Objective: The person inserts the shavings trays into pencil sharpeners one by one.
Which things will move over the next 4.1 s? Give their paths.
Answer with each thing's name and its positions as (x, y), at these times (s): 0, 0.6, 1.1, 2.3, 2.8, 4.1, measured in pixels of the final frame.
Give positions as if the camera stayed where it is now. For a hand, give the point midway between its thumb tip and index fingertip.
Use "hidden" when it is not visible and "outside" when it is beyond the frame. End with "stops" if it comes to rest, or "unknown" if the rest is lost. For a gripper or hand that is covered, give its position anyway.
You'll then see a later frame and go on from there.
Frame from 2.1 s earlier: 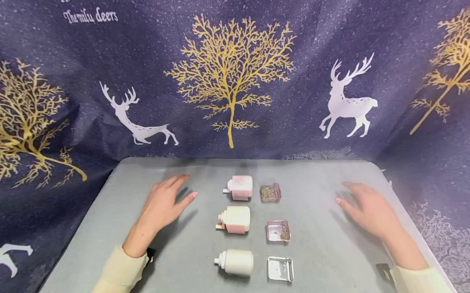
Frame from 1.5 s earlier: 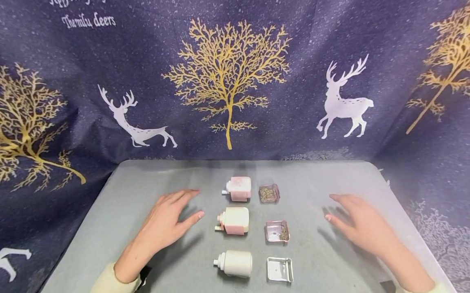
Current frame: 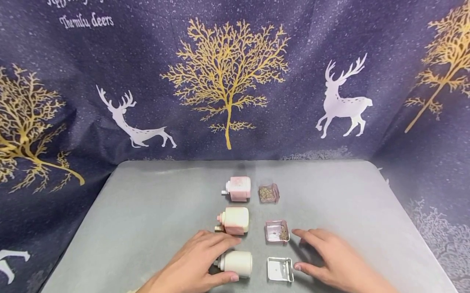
clear shavings tray: (280, 269) (280, 269) (280, 270) (278, 269) (273, 269) (263, 268)
right hand: (294, 249) (288, 259) (287, 270) (285, 274) (280, 275) (270, 275)

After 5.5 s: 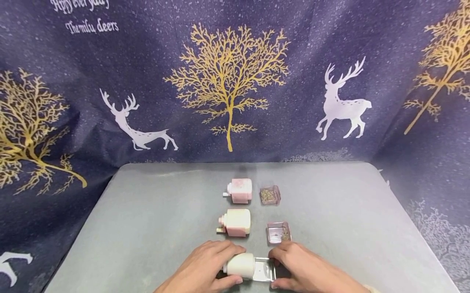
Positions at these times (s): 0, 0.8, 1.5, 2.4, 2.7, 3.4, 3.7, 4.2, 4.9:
right hand: (270, 276) (268, 277) (265, 277) (259, 276) (257, 275) (256, 274) (255, 275) (253, 275) (251, 275)

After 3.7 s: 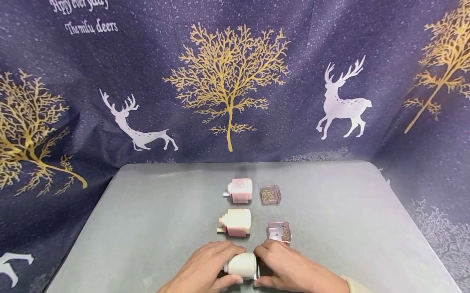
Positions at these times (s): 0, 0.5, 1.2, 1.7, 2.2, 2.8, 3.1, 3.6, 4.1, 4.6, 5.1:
left hand: (244, 268) (243, 268) (244, 269) (244, 269) (244, 270) (243, 269) (243, 269) (241, 264) (237, 248) (228, 235) (224, 224)
right hand: (256, 275) (254, 274) (251, 275) (249, 274) (250, 275) (250, 277) (250, 274) (256, 263) (267, 248) (279, 237) (281, 230)

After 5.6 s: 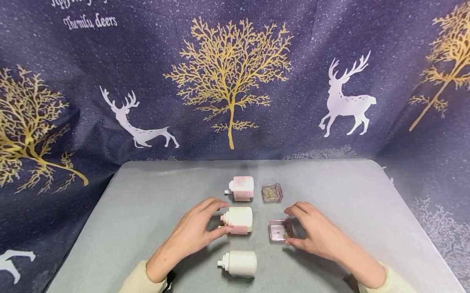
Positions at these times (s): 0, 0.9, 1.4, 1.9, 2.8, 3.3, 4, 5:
pink tray with few shavings: (281, 231) (281, 231) (280, 231) (278, 231) (271, 229) (266, 228) (262, 227) (257, 226)
right hand: (286, 229) (287, 235) (287, 236) (286, 236) (279, 234) (274, 233) (269, 233) (264, 231)

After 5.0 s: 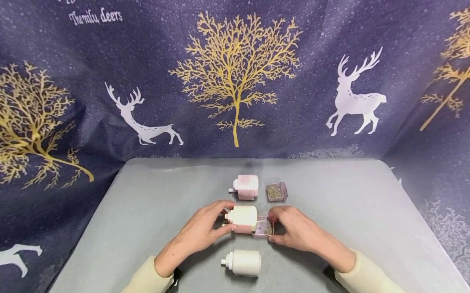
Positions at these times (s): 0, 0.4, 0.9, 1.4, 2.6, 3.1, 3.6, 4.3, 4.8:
right hand: (269, 231) (269, 230) (269, 230) (268, 231) (262, 230) (260, 230) (260, 229) (256, 229) (252, 228)

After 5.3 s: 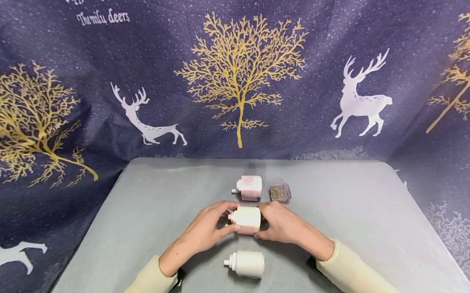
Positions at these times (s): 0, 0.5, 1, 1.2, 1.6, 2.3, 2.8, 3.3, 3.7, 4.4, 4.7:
left hand: (239, 217) (238, 217) (238, 217) (238, 218) (237, 215) (233, 191) (235, 183) (243, 179) (244, 183) stops
right hand: (256, 229) (256, 229) (256, 229) (256, 230) (258, 227) (273, 205) (283, 193) (287, 186) (288, 190) (285, 194) (283, 195)

